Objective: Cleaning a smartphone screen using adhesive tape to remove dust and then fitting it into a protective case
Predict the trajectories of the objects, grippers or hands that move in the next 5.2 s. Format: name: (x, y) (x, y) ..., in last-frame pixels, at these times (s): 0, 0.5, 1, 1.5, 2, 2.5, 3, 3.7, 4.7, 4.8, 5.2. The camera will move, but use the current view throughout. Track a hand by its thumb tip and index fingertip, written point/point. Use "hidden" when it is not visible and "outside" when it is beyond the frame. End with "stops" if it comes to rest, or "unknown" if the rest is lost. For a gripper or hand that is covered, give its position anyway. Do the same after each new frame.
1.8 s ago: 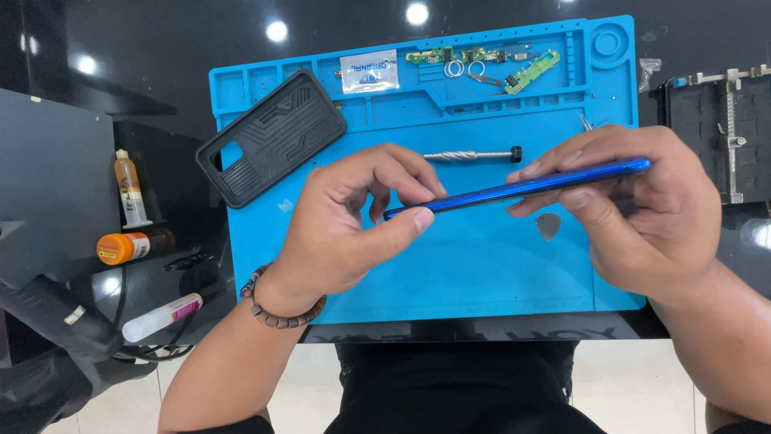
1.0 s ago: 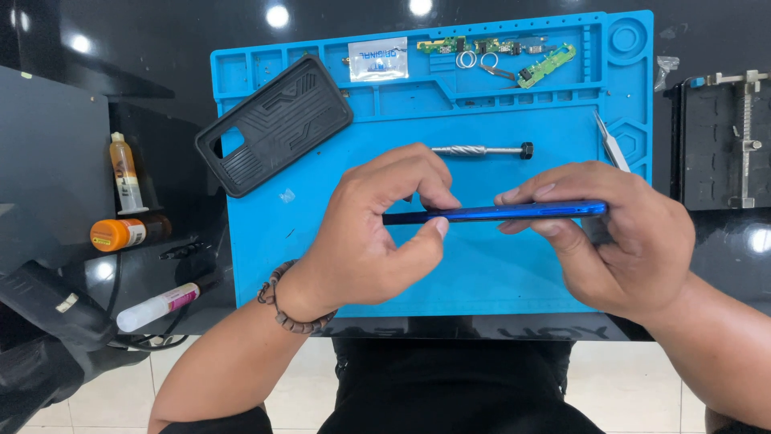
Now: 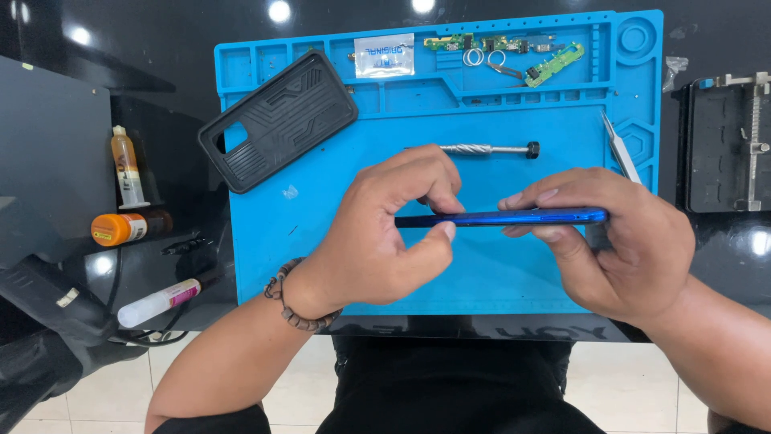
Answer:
blue Vivo smartphone: (499, 218) (507, 217) (503, 218) (505, 225) (527, 221) (493, 238) (561, 200) (510, 201) (526, 242) (528, 231) (509, 237)
left hand: (451, 229)/(443, 225) (426, 231)/(458, 226) (430, 234)/(454, 227) (472, 235)/(456, 232) (467, 239)/(488, 223) (510, 254)/(430, 256) (464, 232)/(507, 194) (502, 234)/(482, 187) (502, 253)/(501, 223) (482, 247)/(481, 210) (453, 255)/(480, 231)
right hand: (540, 232)/(542, 202) (563, 223)/(564, 195) (553, 228)/(553, 198) (549, 238)/(555, 204) (564, 225)/(569, 186) (505, 255)/(497, 224) (609, 183)/(619, 147) (562, 193)/(564, 152) (546, 282)/(560, 180) (510, 261)/(534, 177) (523, 241)/(514, 212)

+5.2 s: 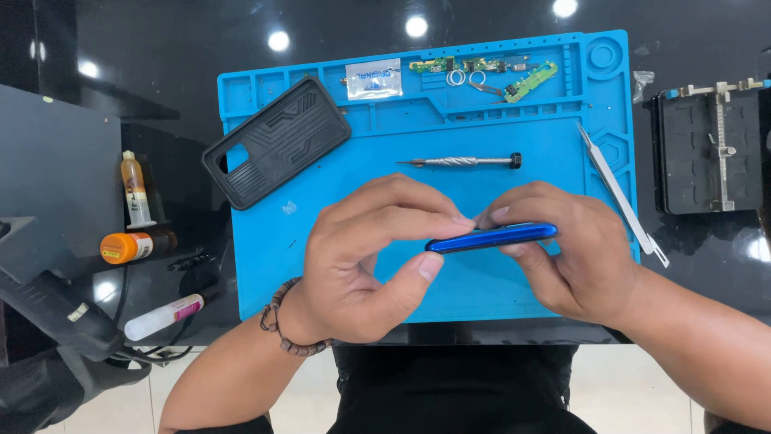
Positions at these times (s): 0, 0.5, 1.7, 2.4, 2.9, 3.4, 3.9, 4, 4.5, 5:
blue Vivo smartphone: (492, 237) (480, 235) (506, 217) (467, 242) (579, 141) (556, 125) (571, 134) (550, 141) (475, 223) (470, 245)
black protective phone case: (276, 142) (276, 142) (276, 142) (276, 142) (277, 144) (280, 154) (414, 232) (441, 237) (452, 247) (461, 233)
left hand: (437, 254)/(462, 231) (454, 249)/(445, 235) (452, 224)/(460, 210) (447, 191)/(409, 245) (245, 134)/(178, 92) (242, 174)/(203, 137) (358, 202)/(386, 190) (396, 204)/(419, 191) (375, 169)/(443, 185) (399, 183)/(442, 182)
right hand: (507, 243)/(498, 217) (514, 240)/(501, 207) (530, 214)/(532, 168) (497, 244)/(482, 205) (611, 128)/(597, 87) (572, 152)/(602, 52) (593, 161)/(610, 65) (576, 171)/(599, 75) (501, 233)/(477, 173) (478, 259)/(467, 202)

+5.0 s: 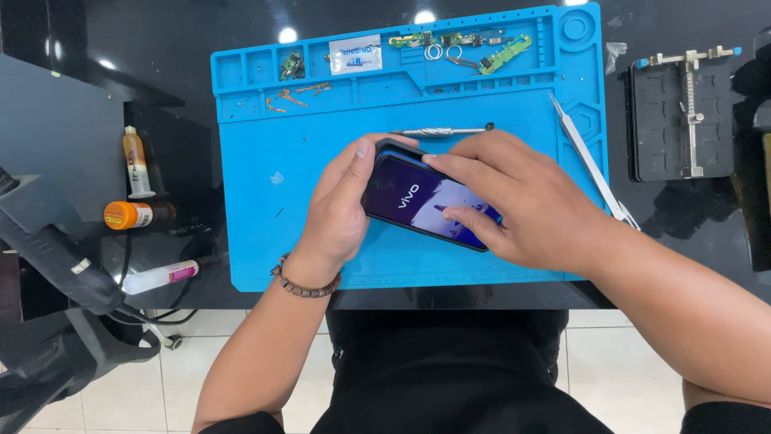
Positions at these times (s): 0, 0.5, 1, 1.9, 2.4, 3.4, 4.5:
blue Vivo smartphone: (436, 203) (418, 168) (453, 174) (469, 157) (477, 140) (403, 150) (433, 167)
black protective phone case: (434, 197) (418, 163) (452, 168) (468, 152) (476, 137) (403, 150) (432, 160)
left hand: (367, 141)/(412, 145) (317, 146)/(365, 129) (365, 186)/(395, 161) (385, 159)/(397, 138) (401, 173)/(412, 175) (370, 141)/(339, 81) (379, 188)/(378, 169)
right hand: (447, 218)/(432, 160) (510, 125)/(474, 126) (530, 116)/(499, 118) (550, 92)/(521, 100) (587, 76)/(547, 82) (432, 265)/(446, 118) (488, 160)/(512, 82)

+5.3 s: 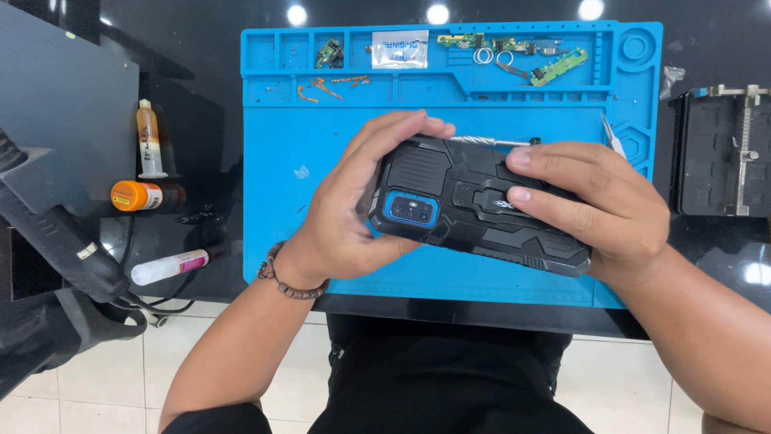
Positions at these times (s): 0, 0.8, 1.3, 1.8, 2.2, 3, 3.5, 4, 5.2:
blue Vivo smartphone: (482, 205) (485, 208) (469, 176) (460, 180) (458, 177) (462, 201) (462, 199) (452, 232) (449, 251)
black protective phone case: (482, 205) (485, 206) (469, 173) (460, 179) (458, 176) (463, 196) (463, 195) (452, 227) (447, 246)
left hand: (433, 227)/(423, 121) (435, 268)/(431, 160) (410, 176)/(405, 132) (378, 156)/(407, 118) (407, 186)/(406, 109) (421, 187)/(413, 153) (421, 178)/(426, 160) (394, 213)/(427, 201) (380, 258)/(421, 232)
right hand: (526, 227)/(516, 191) (530, 222)/(515, 184) (496, 237)/(543, 110) (488, 220)/(519, 129) (477, 227)/(518, 131) (524, 188)/(509, 163) (501, 204)/(503, 150) (482, 251)/(462, 201) (487, 221)/(447, 229)

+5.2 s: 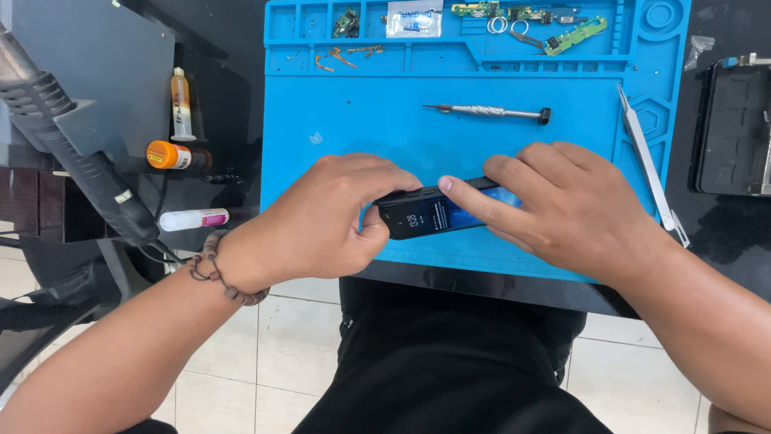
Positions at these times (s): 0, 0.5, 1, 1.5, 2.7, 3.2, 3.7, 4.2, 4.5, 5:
blue Vivo smartphone: (448, 210) (470, 177) (464, 183) (462, 185) (457, 192) (462, 205) (477, 206) (568, 124) (558, 175) (502, 194)
black protective phone case: (447, 205) (469, 172) (467, 174) (466, 175) (460, 179) (464, 192) (425, 197) (393, 191) (393, 183) (376, 180)
left hand: (380, 212)/(422, 191) (380, 201)/(409, 167) (385, 205)/(406, 171) (384, 215)/(402, 195) (386, 223)/(411, 190) (377, 238)/(401, 188) (415, 222)/(408, 181) (368, 179)/(363, 152) (373, 164)/(360, 132) (428, 163)/(452, 132)
right hand: (490, 184)/(447, 186) (487, 200)/(489, 136) (501, 210)/(499, 137) (503, 199)/(500, 137) (483, 197)/(478, 153) (507, 222)/(497, 138) (473, 243)/(471, 161) (534, 215)/(599, 87) (532, 248)/(587, 135) (479, 253)/(566, 171)

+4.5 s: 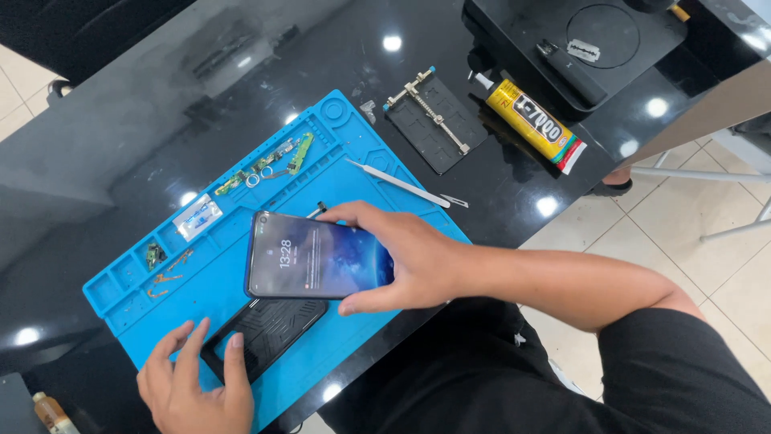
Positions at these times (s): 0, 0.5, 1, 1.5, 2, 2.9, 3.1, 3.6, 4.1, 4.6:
blue Vivo smartphone: (323, 257) (320, 285) (324, 281) (320, 295) (335, 358) (421, 275) (426, 240) (339, 272) (291, 291) (273, 283)
black protective phone case: (265, 330) (248, 340) stops
left hand: (233, 334)/(205, 322) (247, 314)/(261, 273) (251, 308)/(275, 265) (256, 333)/(270, 283) (251, 350)/(282, 304) (407, 240)/(406, 232) (419, 184)/(422, 181) (270, 249)/(335, 205) (221, 293)/(283, 234) (176, 291)/(281, 237)
right hand: (345, 313)/(322, 220) (338, 336)/(338, 243) (345, 314)/(351, 240) (340, 349)/(345, 254) (400, 352)/(372, 346) (475, 284)/(433, 280) (470, 257)/(436, 243) (401, 277)/(368, 278) (351, 296)/(317, 308) (334, 303)/(324, 336)

